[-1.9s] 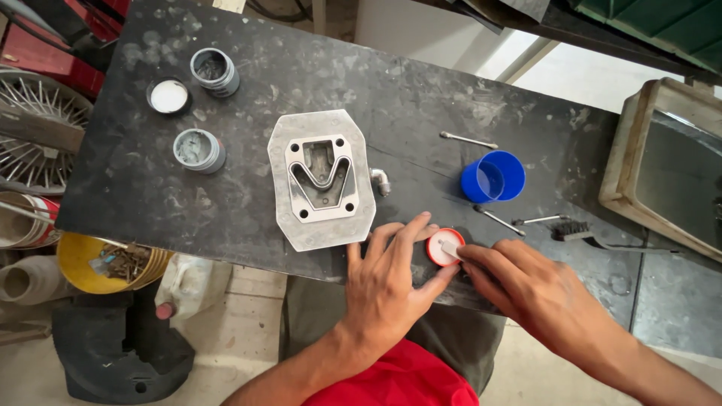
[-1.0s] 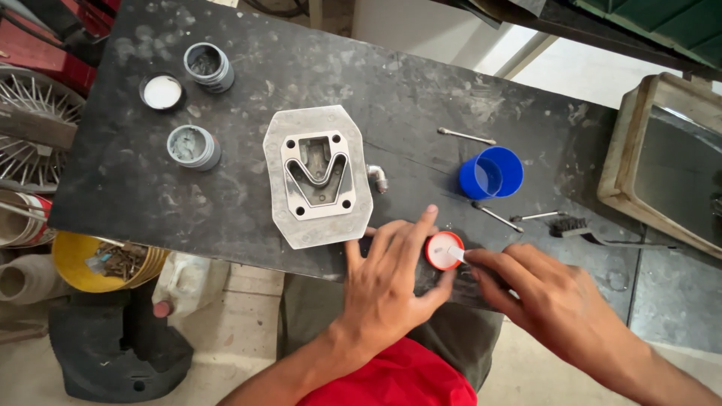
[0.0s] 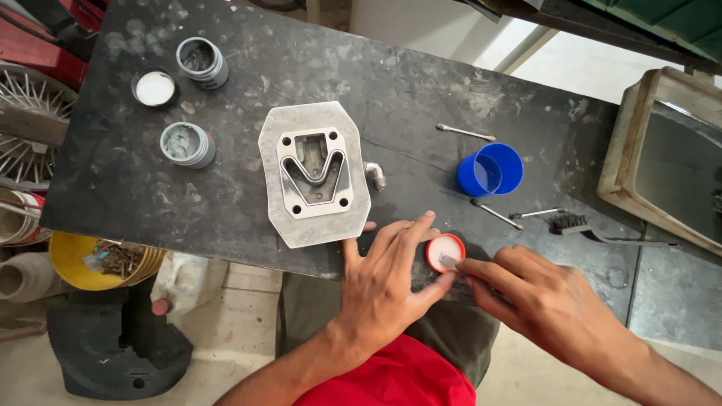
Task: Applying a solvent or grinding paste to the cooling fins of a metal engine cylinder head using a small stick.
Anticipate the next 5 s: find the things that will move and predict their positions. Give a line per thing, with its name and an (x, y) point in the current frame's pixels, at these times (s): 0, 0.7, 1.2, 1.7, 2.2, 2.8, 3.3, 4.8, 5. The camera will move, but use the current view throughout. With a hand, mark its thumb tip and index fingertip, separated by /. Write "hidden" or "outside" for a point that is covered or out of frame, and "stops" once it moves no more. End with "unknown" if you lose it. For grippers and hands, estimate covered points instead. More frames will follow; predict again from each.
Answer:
flat metal blade stick: (463, 266) (481, 262) (475, 271) (471, 271) (469, 272) (481, 278) (467, 270) (458, 275) (467, 273)
left hand: (451, 266)/(429, 215) (437, 271)/(433, 214) (454, 272)/(433, 218) stops
right hand: (475, 289)/(463, 264) (492, 277)/(485, 262) (487, 282)/(478, 268) (482, 284)/(472, 268) (477, 286)/(472, 273) (489, 287)/(486, 278) (477, 287)/(469, 272) (469, 292)/(459, 271) (480, 287)/(470, 276)

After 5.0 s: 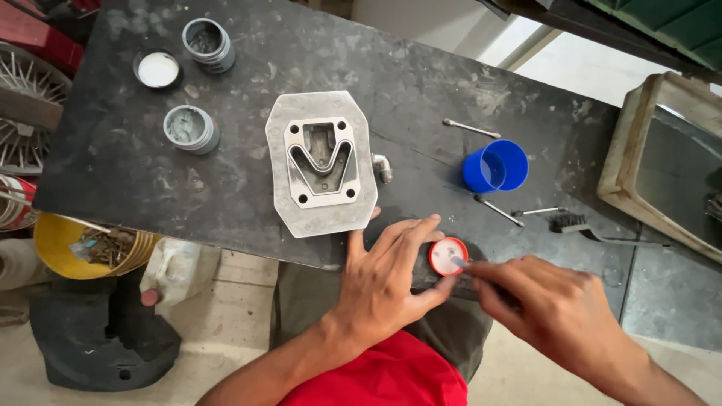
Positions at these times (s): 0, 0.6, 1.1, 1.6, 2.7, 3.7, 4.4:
red jar lid with white liner: (448, 256) (449, 257) (448, 257) (449, 256) (451, 283) (173, 127) (189, 126)
flat metal blade stick: (469, 268) (473, 268) (492, 269) (482, 276) (553, 312) (152, 61) hidden
left hand: (454, 268)/(434, 218) (452, 268)/(437, 219) (454, 266)/(438, 222) (456, 265)/(440, 225) (468, 306)/(438, 261) (232, 180)/(45, 122) (217, 149)/(68, 109)
right hand: (482, 283)/(472, 272) (480, 260)/(473, 269) (506, 290)/(496, 268) (499, 299)/(488, 272) (559, 329)/(548, 305) (202, 167)/(184, 90) (198, 146)/(171, 91)

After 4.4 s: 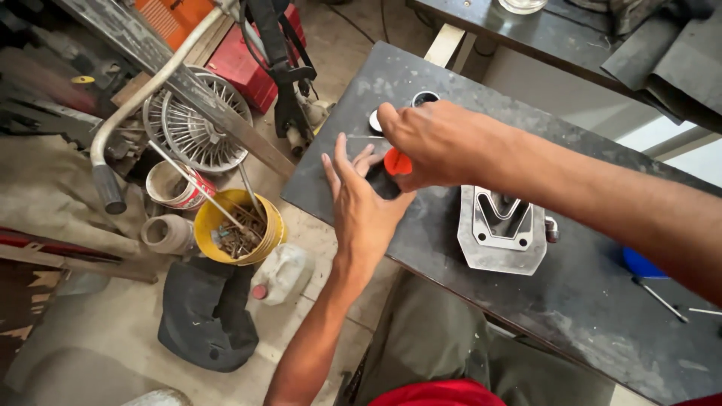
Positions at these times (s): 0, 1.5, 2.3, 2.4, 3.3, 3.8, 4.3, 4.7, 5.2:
red jar lid with white liner: (398, 162) (469, 121) (461, 129) stops
flat metal blade stick: hidden (495, 84) (518, 46) (535, 52) outside outside outside outside outside
left hand: (420, 183)/(346, 136) (407, 175)/(351, 138) (408, 175)/(354, 137) (408, 176)/(354, 137) (385, 177)/(371, 162) (386, 174)/(364, 166) (387, 175)/(366, 169) (376, 173)/(371, 162) (377, 175)/(372, 166)
right hand: (405, 178)/(406, 136) (478, 103)/(491, 117) (496, 84)/(496, 98) (510, 79)/(544, 95) outside outside outside outside outside

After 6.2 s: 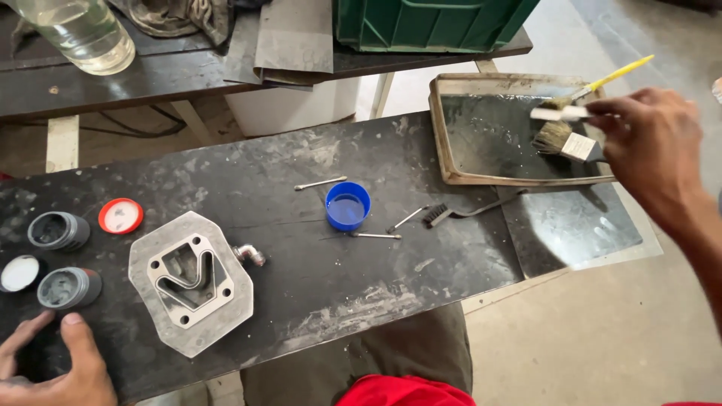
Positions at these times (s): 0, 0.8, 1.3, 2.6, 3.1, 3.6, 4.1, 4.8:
flat metal blade stick: (562, 114) (517, 260) (525, 285) (526, 313) (522, 306) (522, 301) (533, 317) (513, 313)
right hand: (597, 116)/(592, 103) (531, 271)/(511, 271) (539, 300)/(520, 300) (526, 333)/(526, 300) (521, 325)/(524, 295) (524, 324)/(524, 297) (531, 332)/(530, 309) (516, 327)/(511, 303)

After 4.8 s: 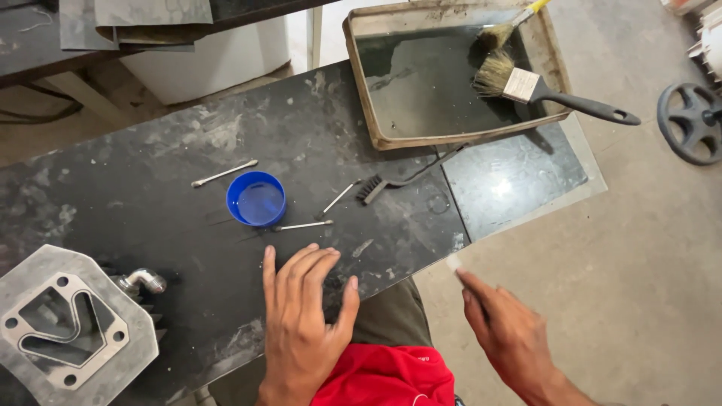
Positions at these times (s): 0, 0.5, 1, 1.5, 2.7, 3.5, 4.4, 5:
flat metal blade stick: (466, 280) (473, 255) (493, 263) (473, 256) (469, 260) (466, 277) (467, 270) (468, 277)
right hand: (471, 293)/(463, 270) (480, 281)/(473, 255) (503, 291)/(490, 266) (487, 281)/(476, 260) (483, 285)/(470, 264) (480, 295)/(467, 279) (482, 290)/(464, 274) (476, 296)/(463, 277)

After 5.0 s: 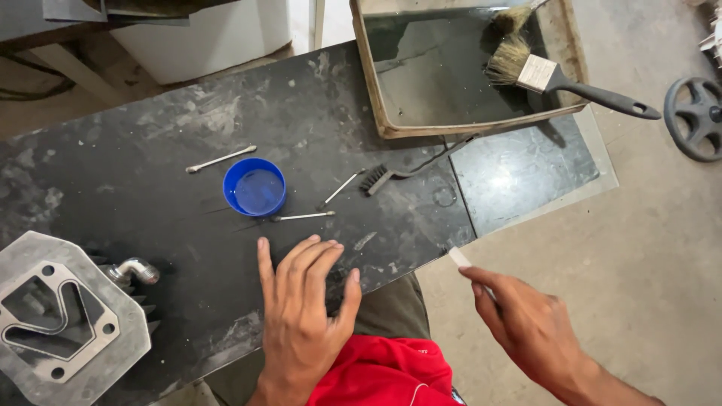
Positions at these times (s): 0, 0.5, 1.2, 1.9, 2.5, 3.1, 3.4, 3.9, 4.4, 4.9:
flat metal blade stick: (472, 273) (471, 279) (470, 289) (477, 275) (451, 277) (461, 289) (483, 274) (490, 255) (468, 265) (451, 281)
right hand: (479, 292)/(466, 273) (476, 296)/(468, 277) (480, 301)/(467, 288) (485, 276)/(469, 277) (445, 284)/(457, 268) (456, 294)/(468, 278) (478, 276)/(499, 260) (483, 262)/(498, 256) (459, 274)/(476, 264) (445, 289)/(457, 279)

